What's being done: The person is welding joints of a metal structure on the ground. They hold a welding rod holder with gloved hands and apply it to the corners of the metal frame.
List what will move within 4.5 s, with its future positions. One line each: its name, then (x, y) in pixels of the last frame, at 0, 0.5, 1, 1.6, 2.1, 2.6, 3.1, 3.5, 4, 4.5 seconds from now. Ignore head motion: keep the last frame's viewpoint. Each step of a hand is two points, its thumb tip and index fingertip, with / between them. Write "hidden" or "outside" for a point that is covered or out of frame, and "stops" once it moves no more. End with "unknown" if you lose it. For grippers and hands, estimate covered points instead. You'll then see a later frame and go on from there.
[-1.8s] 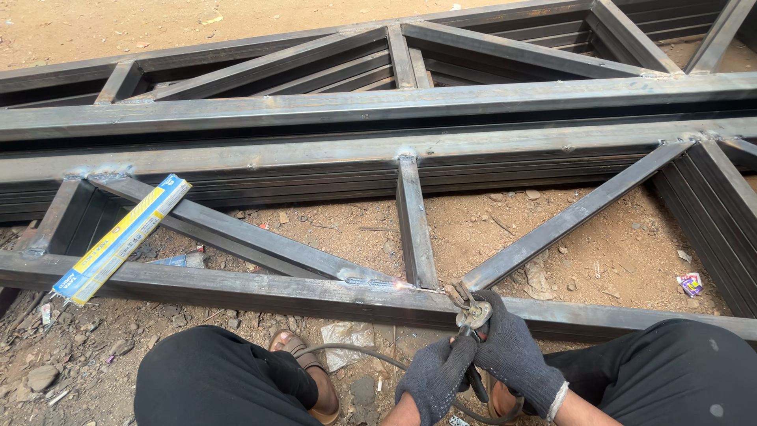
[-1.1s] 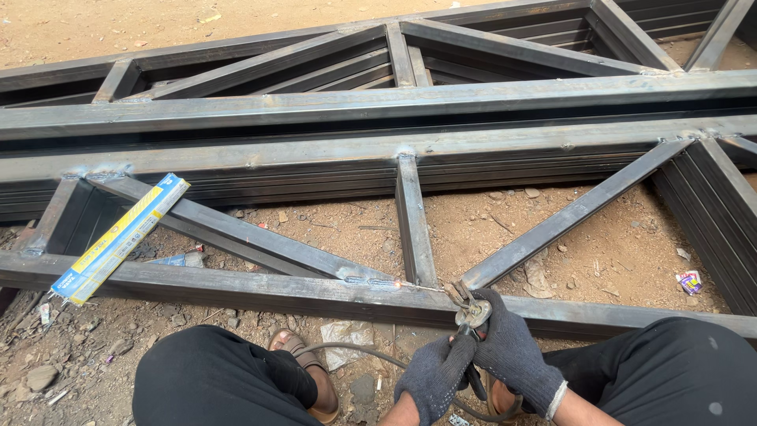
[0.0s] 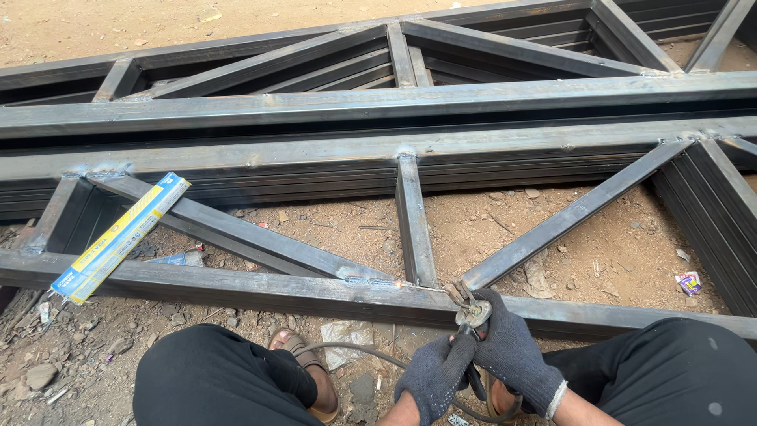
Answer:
welding electrode holder with rod: (472, 322) (472, 322) (461, 323) (493, 315) (481, 317) stops
left hand: (468, 338)/(470, 362) (470, 339)/(472, 362) (453, 322)/(469, 348) (465, 328)/(478, 342) (475, 331)/(480, 351) (470, 331)/(476, 356) (470, 332)/(477, 351) (473, 329)/(476, 356) stops
right hand: (453, 340)/(477, 296) (455, 342)/(479, 296) (452, 352)/(463, 300) (477, 308)/(496, 285) (459, 331)/(486, 295) (460, 332)/(483, 295) (457, 334)/(483, 297) (459, 327)/(484, 291) stops

